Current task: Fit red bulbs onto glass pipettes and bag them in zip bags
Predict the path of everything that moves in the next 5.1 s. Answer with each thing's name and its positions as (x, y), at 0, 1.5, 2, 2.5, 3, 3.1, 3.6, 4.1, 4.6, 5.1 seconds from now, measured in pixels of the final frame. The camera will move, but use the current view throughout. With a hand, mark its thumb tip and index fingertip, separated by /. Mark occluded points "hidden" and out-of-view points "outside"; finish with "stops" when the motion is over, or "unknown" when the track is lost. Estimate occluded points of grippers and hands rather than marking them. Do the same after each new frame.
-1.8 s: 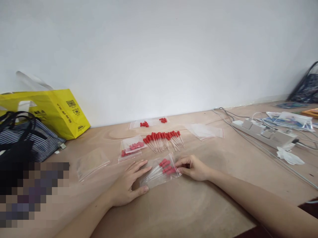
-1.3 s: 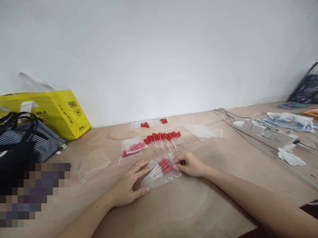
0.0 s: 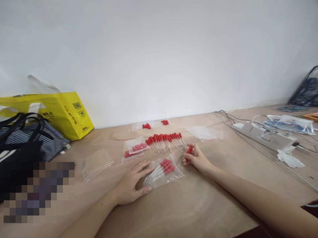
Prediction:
clear zip bag of red-bulb pipettes: (163, 172) (158, 172) (157, 173) (165, 169) (163, 167) (163, 166) (162, 163) (162, 163) (160, 164) (160, 172)
left hand: (150, 188)/(155, 169) (139, 170)/(145, 165) (159, 186)/(167, 178) (159, 189)/(161, 182) (154, 181)/(157, 181) (155, 179)/(157, 180) (157, 176)/(160, 176) (157, 174)/(160, 175) (150, 173)/(149, 176) (147, 164)/(143, 164)
right hand: (184, 154)/(186, 145) (180, 174)/(175, 174) (174, 168)/(170, 168) (176, 171)/(177, 173) (177, 170)/(177, 172) (176, 171)/(177, 172) (171, 170)/(173, 172) (171, 170)/(170, 172) (170, 170)/(171, 173) (169, 178)/(171, 177)

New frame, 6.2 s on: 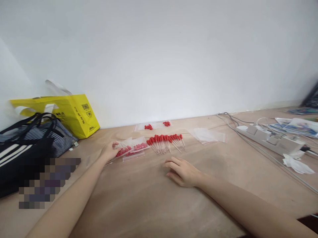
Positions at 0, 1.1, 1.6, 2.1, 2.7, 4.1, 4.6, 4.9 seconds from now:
clear zip bag: (94, 159) (145, 176) (158, 170) (156, 169) (155, 170) (153, 169) (155, 170) (157, 169)
glass pipette with red bulb: hidden hidden hidden hidden hidden (168, 144) (180, 149) (177, 153)
left hand: (122, 147)/(119, 145) (152, 186)/(149, 162) (165, 182)/(161, 157) (164, 182)/(161, 157) (159, 180)/(158, 160) (160, 180)/(160, 162) (160, 179)/(159, 160) (160, 179)/(159, 157)
right hand: (170, 175)/(164, 169) (174, 167)/(170, 166) (171, 186)/(165, 173) (174, 191)/(166, 176) (173, 184)/(164, 170) (167, 140)/(167, 137) (182, 138)/(181, 136) (180, 147)/(180, 146)

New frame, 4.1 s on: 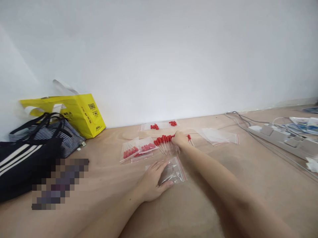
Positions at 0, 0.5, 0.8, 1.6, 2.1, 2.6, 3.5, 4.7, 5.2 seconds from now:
glass pipette with red bulb: (175, 143) (190, 149) (188, 154) (171, 174) (171, 176) (172, 175) (173, 174) (169, 173) (169, 173)
glass pipette with red bulb: hidden hidden hidden hidden (166, 139) (171, 140) (177, 163) (166, 170) (166, 170)
left hand: (172, 183)/(170, 163) (171, 181)/(169, 161) (171, 181)/(169, 158) (161, 184)/(162, 163) (162, 186)/(164, 164) (162, 187)/(164, 165) (165, 184)/(164, 163) (162, 188)/(160, 165) (162, 189)/(161, 166)
right hand: (174, 139)/(175, 137) (193, 138)/(191, 136) (191, 148)/(191, 147) (181, 166)/(178, 170) (161, 137)/(165, 135) (171, 127)/(172, 134) (185, 159)/(185, 157) (177, 142)/(179, 138) (181, 138)/(182, 131)

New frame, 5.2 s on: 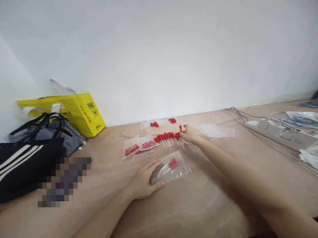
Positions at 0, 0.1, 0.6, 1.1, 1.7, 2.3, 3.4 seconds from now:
glass pipette with red bulb: (181, 135) (189, 139) (183, 160) (174, 167) hidden hidden hidden
glass pipette with red bulb: hidden hidden hidden hidden (172, 139) (172, 137) (182, 163)
right hand: (180, 135)/(181, 128) (187, 137)/(188, 128) (187, 151)/(185, 149) (181, 165)/(180, 167) (170, 136)/(170, 134) (168, 135)/(167, 135) (190, 156)/(191, 156)

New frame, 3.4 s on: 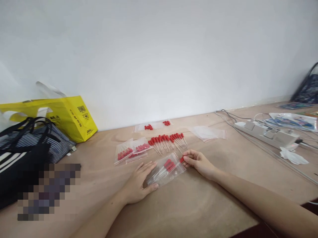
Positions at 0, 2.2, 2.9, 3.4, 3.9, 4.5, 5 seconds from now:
clear zip bag: (166, 170) (165, 170) (165, 169) (164, 169) (165, 171) (163, 173) (158, 169)
glass pipette with red bulb: hidden (191, 144) (174, 164) (168, 173) hidden hidden hidden
left hand: (157, 186)/(158, 164) (156, 185)/(159, 165) (158, 183)/(159, 164) (157, 183)/(159, 164) (157, 183)/(159, 164) (155, 184)/(158, 165) (148, 167)/(145, 164)
right hand: (184, 158)/(184, 158) (188, 143)/(190, 133) (178, 162)/(180, 159) (176, 170)/(177, 170) (176, 172)/(180, 171) (175, 179)/(179, 173) (178, 172)/(173, 164)

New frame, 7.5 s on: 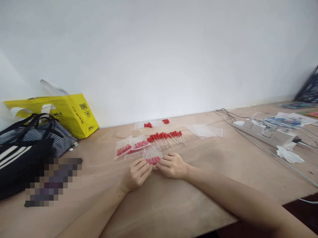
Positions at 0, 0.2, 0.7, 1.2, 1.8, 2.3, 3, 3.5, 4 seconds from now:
clear zip bag: (153, 157) (153, 157) (152, 158) (149, 163) (153, 180) (109, 145) (112, 149) stops
empty clear zip bag: (210, 132) (210, 132) (210, 132) (210, 132) (212, 131) (212, 132) (182, 142) (168, 165) (166, 165)
left hand: (150, 168)/(153, 168) (143, 166)/(147, 166) (145, 168)/(146, 168) (137, 176)/(139, 177) (148, 171)/(149, 170) (103, 144)/(102, 145) (118, 145)/(118, 144) (159, 177)/(164, 163) (160, 180)/(165, 165)
right hand: (159, 166)/(159, 167) (160, 164)/(160, 166) (156, 166)/(157, 166) (162, 170)/(161, 171) (199, 134)/(198, 133) (209, 134)/(210, 132) (184, 149)/(181, 149) (174, 157)/(172, 157) (177, 131)/(180, 129)

